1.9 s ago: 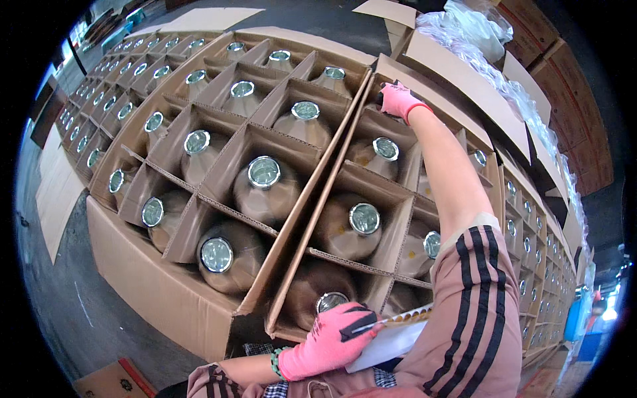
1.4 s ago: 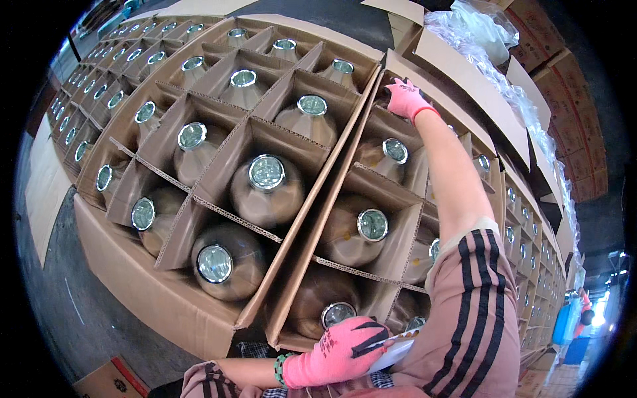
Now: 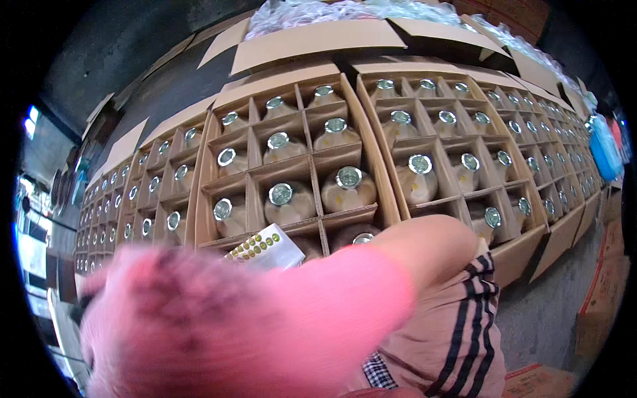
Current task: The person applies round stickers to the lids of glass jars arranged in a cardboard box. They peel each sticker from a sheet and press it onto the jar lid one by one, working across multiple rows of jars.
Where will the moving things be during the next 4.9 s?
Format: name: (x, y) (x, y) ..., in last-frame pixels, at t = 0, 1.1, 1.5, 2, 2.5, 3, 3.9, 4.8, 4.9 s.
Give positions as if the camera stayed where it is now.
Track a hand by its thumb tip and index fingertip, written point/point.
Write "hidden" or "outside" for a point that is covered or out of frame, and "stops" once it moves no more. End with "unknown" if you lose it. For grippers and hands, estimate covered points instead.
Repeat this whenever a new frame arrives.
white sheet of round gold stickers: (267, 253) (179, 298) (183, 302) (141, 283) (122, 302) (132, 298) (124, 277) (122, 283) (118, 284)
left hand: (223, 262)/(228, 259) (150, 297)/(148, 292) (154, 304)/(150, 300) (114, 295)/(115, 283) (106, 307)/(108, 305) (114, 300)/(116, 299) (117, 271)/(122, 267) stops
right hand: outside/(170, 372) (210, 309)/(204, 293) (209, 306)/(206, 296) (197, 307)/(196, 300) (196, 306)/(196, 299) (209, 306)/(206, 293) (211, 310)/(210, 298) (172, 365)/(186, 363) outside

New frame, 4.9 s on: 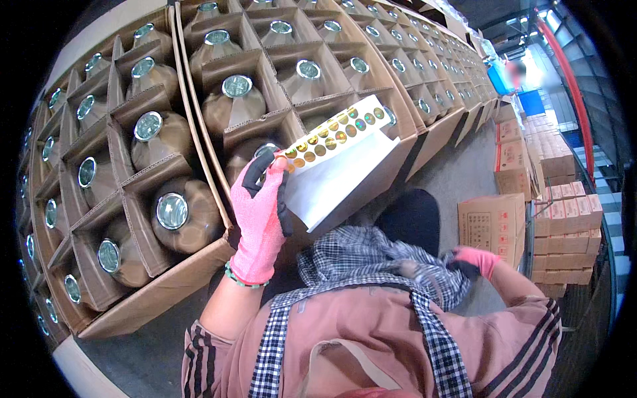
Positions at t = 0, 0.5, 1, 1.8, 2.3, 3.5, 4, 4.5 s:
white sheet of round gold stickers: (336, 162) (322, 171) (314, 175) (349, 175) (356, 176) (364, 188) (361, 201) (363, 206)
left hand: (282, 160)/(279, 151) (266, 177)/(259, 166) (249, 183)/(240, 173) (308, 180)/(303, 172) (319, 179)/(312, 172) (324, 170)/(320, 167) (329, 179)/(323, 176) (334, 184)/(326, 180)
right hand: (446, 275)/(438, 268) (414, 166)/(412, 162) (377, 285)/(368, 285) (382, 152)/(385, 120) (384, 167)/(382, 149) (391, 161)/(393, 147) (415, 129)/(414, 123) (367, 133)/(366, 126)

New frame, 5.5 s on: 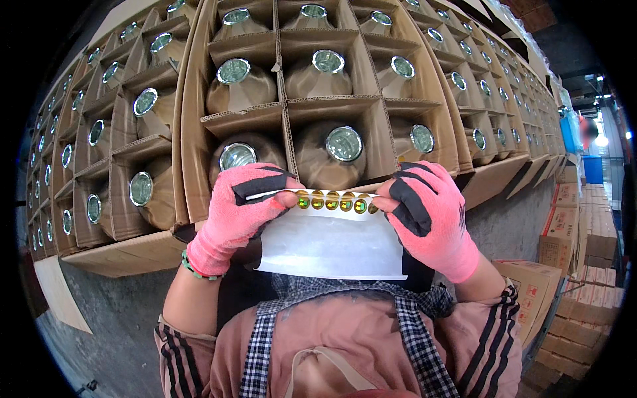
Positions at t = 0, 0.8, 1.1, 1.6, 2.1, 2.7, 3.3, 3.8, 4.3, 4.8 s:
white sheet of round gold stickers: (333, 233) (336, 261) (356, 291) (334, 259) (340, 238) (335, 237) (373, 257) (347, 251) (337, 217) (335, 222)
round gold sticker: hidden (394, 169) (357, 169) (320, 170) (320, 170) (320, 170) hidden hidden hidden hidden
left hand: (294, 204)/(296, 191) (312, 240)/(317, 222) (342, 282)/(347, 270) (322, 243)/(329, 227) (313, 214)/(315, 201) (310, 207)/(312, 196) (354, 270)/(357, 253) (343, 244)/(350, 223) (305, 193)/(308, 180) (311, 198)/(309, 184)
right hand: (388, 204)/(388, 192) (397, 168)/(401, 158) (330, 163)/(330, 153) (362, 150)/(362, 129) (389, 216)/(392, 201) (392, 211)/(392, 208) (254, 194)/(250, 184) (233, 170)/(224, 153) (380, 190)/(381, 155) (380, 183)/(375, 171)

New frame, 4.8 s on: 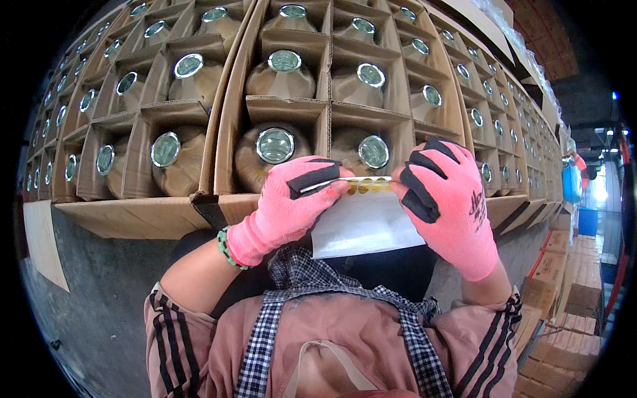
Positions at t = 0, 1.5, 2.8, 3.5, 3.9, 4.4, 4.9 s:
white sheet of round gold stickers: (364, 217) (369, 209) (360, 206) (370, 201) (373, 204) (367, 203) (354, 208)
left hand: (346, 192)/(343, 180) (350, 176)/(350, 169) (345, 173)/(344, 165) (346, 170)/(346, 163) (353, 172)/(353, 165) (342, 169)/(342, 165) (343, 172)/(342, 166)
right hand: (410, 189)/(410, 178) (286, 65)/(293, 47) (392, 173)/(385, 156) (401, 141)/(403, 126) (358, 88)/(350, 77) (372, 126)/(383, 100) (383, 177)/(381, 162)

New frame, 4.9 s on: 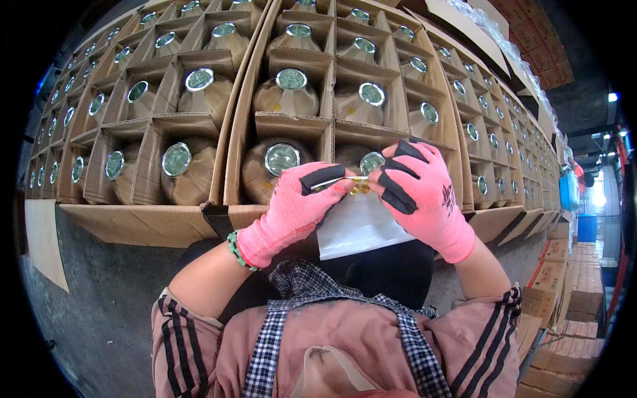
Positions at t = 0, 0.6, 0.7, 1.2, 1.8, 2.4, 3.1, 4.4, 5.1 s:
white sheet of round gold stickers: (358, 220) (381, 218) (381, 219) (380, 218) (355, 218) (356, 218) (369, 206) (329, 164) (315, 172)
left hand: (348, 186)/(347, 181) (351, 186)/(352, 180) (351, 185)/(351, 179) (352, 185)/(352, 180) (347, 183)/(350, 173) (344, 181)/(346, 176) (327, 187)/(328, 181) (292, 152)/(293, 137) (264, 154)/(264, 143)
right hand: (386, 191)/(384, 178) (438, 120)/(443, 112) (427, 122)/(430, 113) (422, 110)/(420, 100) (372, 185)/(372, 172) (378, 192)/(374, 175) (403, 70)/(400, 63) (351, 128)/(346, 99) (355, 102)/(350, 86)

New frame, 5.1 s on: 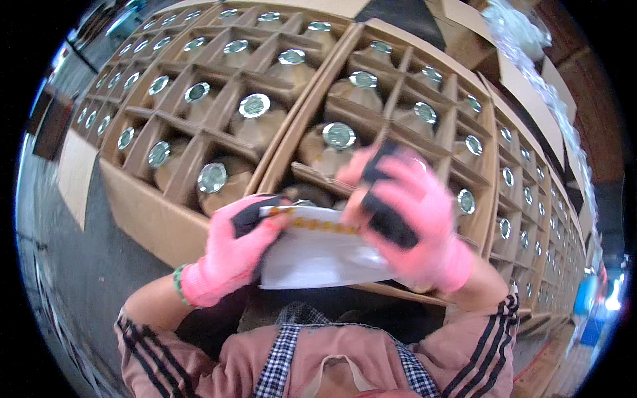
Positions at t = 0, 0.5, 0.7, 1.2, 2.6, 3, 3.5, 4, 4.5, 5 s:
white sheet of round gold stickers: (320, 247) (299, 236) (299, 236) (307, 216) (305, 220) (304, 222) (305, 219) (305, 220) (305, 218) (299, 224)
left hand: (281, 218)/(287, 204) (249, 201)/(256, 191) (248, 202)/(256, 193) (266, 190)/(271, 177) (261, 191)/(269, 184) (262, 196)/(271, 190) (262, 194)/(271, 188) (262, 194)/(269, 188) (261, 191)/(269, 185) (278, 192)/(284, 187)
right hand: (376, 198)/(372, 187) (414, 123)/(409, 112) (414, 120)/(408, 111) (347, 182)/(350, 157) (362, 89)/(366, 81) (356, 90)/(351, 80) (354, 87)/(355, 77) (356, 87)/(350, 78) (356, 79)/(367, 60) (322, 204)/(321, 176)

